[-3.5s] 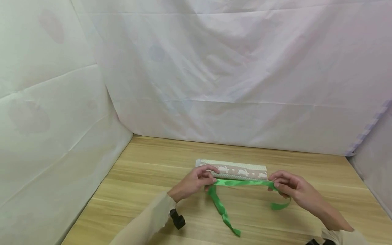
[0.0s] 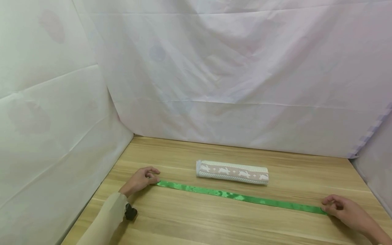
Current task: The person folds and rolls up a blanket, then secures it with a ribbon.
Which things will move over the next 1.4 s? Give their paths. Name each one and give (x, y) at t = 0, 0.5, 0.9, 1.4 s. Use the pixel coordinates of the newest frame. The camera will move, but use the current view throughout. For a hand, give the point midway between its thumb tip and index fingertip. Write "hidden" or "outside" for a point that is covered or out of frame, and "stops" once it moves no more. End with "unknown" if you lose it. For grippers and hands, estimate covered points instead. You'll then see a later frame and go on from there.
left hand: (159, 178) (159, 179) (156, 177) (171, 167)
right hand: (325, 207) (325, 207) (324, 206) (298, 195)

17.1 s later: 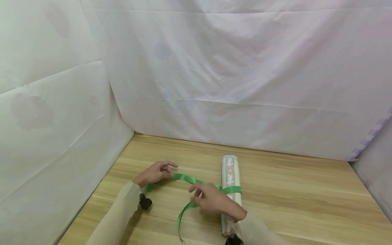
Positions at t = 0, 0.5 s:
green satin ribbon: (232, 190) (211, 199)
left hand: (175, 172) (185, 169)
right hand: (190, 198) (201, 181)

